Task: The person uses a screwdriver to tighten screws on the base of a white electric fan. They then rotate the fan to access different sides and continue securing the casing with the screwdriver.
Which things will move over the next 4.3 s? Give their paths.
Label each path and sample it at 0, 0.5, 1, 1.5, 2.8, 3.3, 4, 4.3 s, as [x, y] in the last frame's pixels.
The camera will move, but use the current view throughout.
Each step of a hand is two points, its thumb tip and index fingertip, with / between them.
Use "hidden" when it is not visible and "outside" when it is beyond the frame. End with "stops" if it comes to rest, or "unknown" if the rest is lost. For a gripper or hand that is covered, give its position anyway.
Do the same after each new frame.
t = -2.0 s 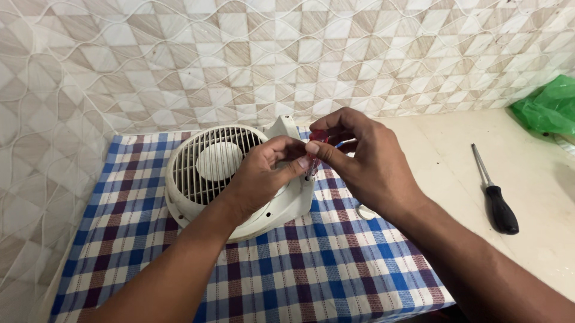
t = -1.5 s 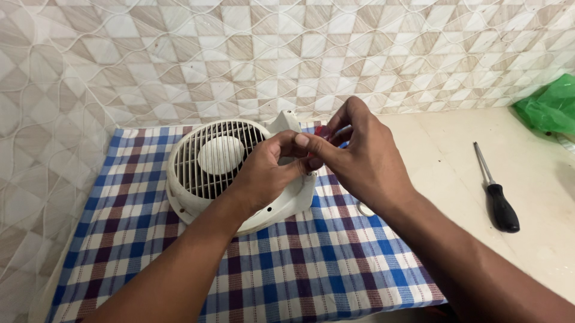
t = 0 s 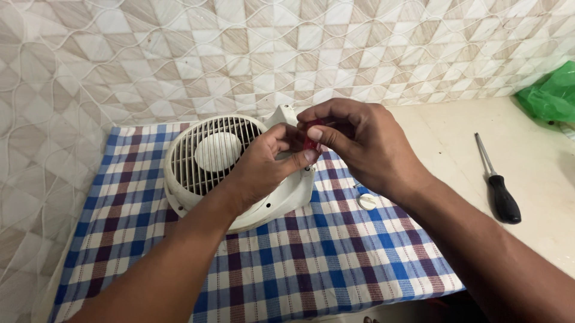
right hand: [312, 131]/[304, 119] [311, 131]/[310, 120] [313, 137]/[313, 117] [315, 135]/[311, 114] [312, 137]/[316, 120] [310, 131]/[319, 119] [306, 132]/[316, 120] [309, 134]/[326, 121]

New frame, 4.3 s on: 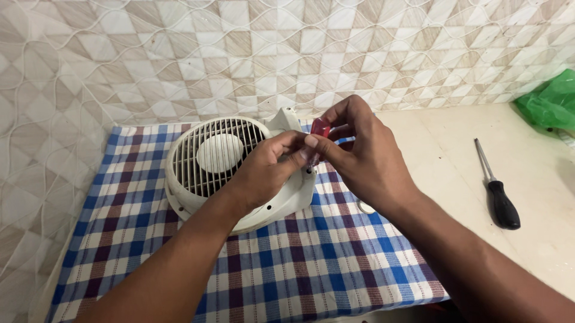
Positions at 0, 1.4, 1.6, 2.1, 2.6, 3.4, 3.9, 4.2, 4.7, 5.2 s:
left hand: [311, 151]/[318, 151] [311, 150]/[312, 146] [313, 153]/[314, 142] [305, 144]/[318, 149] [304, 146]/[313, 137] [309, 152]/[310, 140] [310, 144]/[316, 141] [310, 144]/[316, 147] [314, 157]/[315, 150] [317, 163]/[310, 149]
right hand: [309, 137]/[326, 124] [311, 131]/[317, 122] [305, 130]/[323, 124] [318, 129]/[309, 118] [301, 129]/[323, 123] [306, 126]/[316, 122] [307, 134]/[305, 122] [305, 137]/[314, 122] [316, 127]/[320, 108] [309, 139]/[323, 123]

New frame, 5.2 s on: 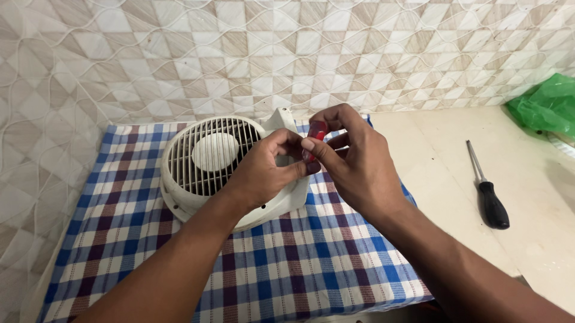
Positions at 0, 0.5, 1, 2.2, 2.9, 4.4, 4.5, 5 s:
left hand: [313, 165]/[306, 152] [307, 158]/[315, 157] [306, 151]/[313, 145] [300, 140]/[311, 154] [302, 143]/[313, 154] [298, 147]/[311, 157] [296, 146]/[310, 155] [301, 152]/[310, 152]
right hand: [306, 141]/[319, 127] [318, 133]/[309, 126] [303, 131]/[318, 125] [315, 133]/[304, 123] [312, 127]/[307, 122] [312, 131]/[302, 124] [314, 131]/[308, 124] [314, 130]/[311, 113]

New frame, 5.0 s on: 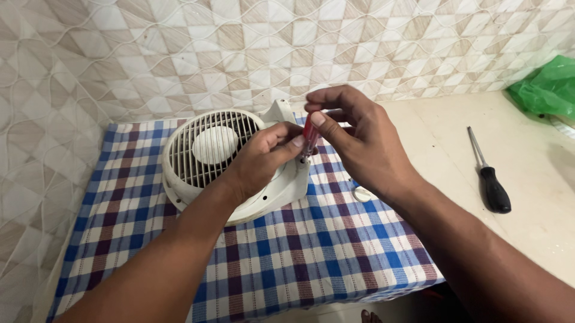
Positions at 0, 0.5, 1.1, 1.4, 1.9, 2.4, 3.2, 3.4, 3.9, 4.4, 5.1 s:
white electric fan: [234, 165] [234, 165] [234, 165] [234, 165] [234, 165] [234, 165] [234, 165] [234, 165] [234, 165] [240, 164] [271, 138]
red-handled screwdriver: [310, 137] [313, 139] [309, 140] [310, 134] [310, 132] [315, 120] [335, 157] [336, 153] [373, 175] [376, 181] [384, 198]
left hand: [301, 141]/[311, 141] [307, 137]/[314, 135] [296, 143]/[307, 131] [308, 150]/[309, 131] [302, 138]/[313, 142] [311, 148]/[313, 145] [275, 106]/[276, 149] [276, 107]/[285, 144] [162, 176]/[154, 144] [177, 193]/[187, 197] [235, 129]/[227, 146]
right hand: [313, 117]/[310, 100] [304, 122]/[324, 116] [305, 123]/[301, 115] [294, 122]/[306, 117] [310, 117]/[312, 106] [310, 119]/[312, 104] [364, 150]/[356, 173] [363, 150]/[354, 169] [378, 184]/[390, 188] [333, 158]/[339, 137] [272, 204]/[296, 119]

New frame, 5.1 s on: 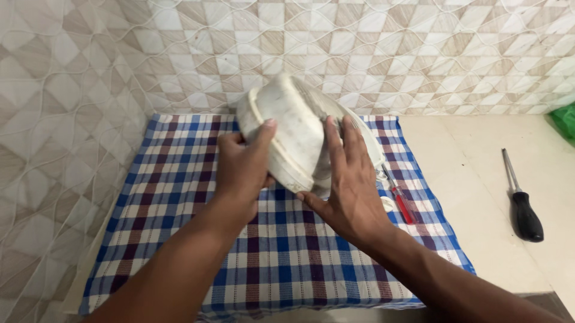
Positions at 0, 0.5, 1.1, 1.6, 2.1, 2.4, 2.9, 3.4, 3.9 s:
white electric fan: [304, 136] [352, 119] [328, 110] [339, 106] [371, 105] [354, 101] [299, 153] [300, 175] [300, 174]
left hand: [271, 125]/[261, 141] [310, 116]/[308, 125] [280, 124]/[272, 129] [290, 121]/[281, 116] [328, 130]/[309, 112] [306, 100]/[298, 98] [248, 126]/[250, 139] [255, 149]/[252, 159] [253, 153]/[248, 165]
right hand: [298, 199]/[330, 120] [346, 153]/[405, 87] [373, 84]/[388, 56] [390, 102]/[395, 91] [428, 107]/[429, 96] [421, 86]/[420, 83] [352, 123]/[352, 123] [348, 142]/[348, 142] [392, 178]/[391, 175]

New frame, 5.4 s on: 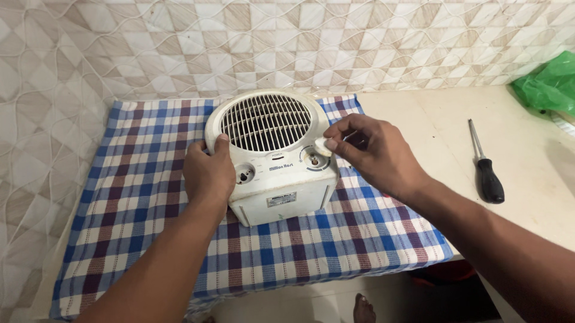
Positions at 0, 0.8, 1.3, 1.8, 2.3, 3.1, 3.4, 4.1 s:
white control knob: [323, 146] [312, 156] [316, 155] stops
left hand: [223, 136]/[212, 149] [222, 139]/[209, 151] [306, 154]/[310, 133] [311, 154]/[317, 143] [312, 157]/[318, 143] [315, 161]/[316, 142] [311, 162]/[314, 145] [315, 167]/[313, 148]
right hand: [328, 145]/[330, 142] [316, 154]/[319, 147] [320, 152]/[323, 146] [322, 153]/[326, 150] [323, 159]/[330, 166] [323, 160]/[326, 149] [326, 160]/[319, 147] [327, 157]/[325, 152]

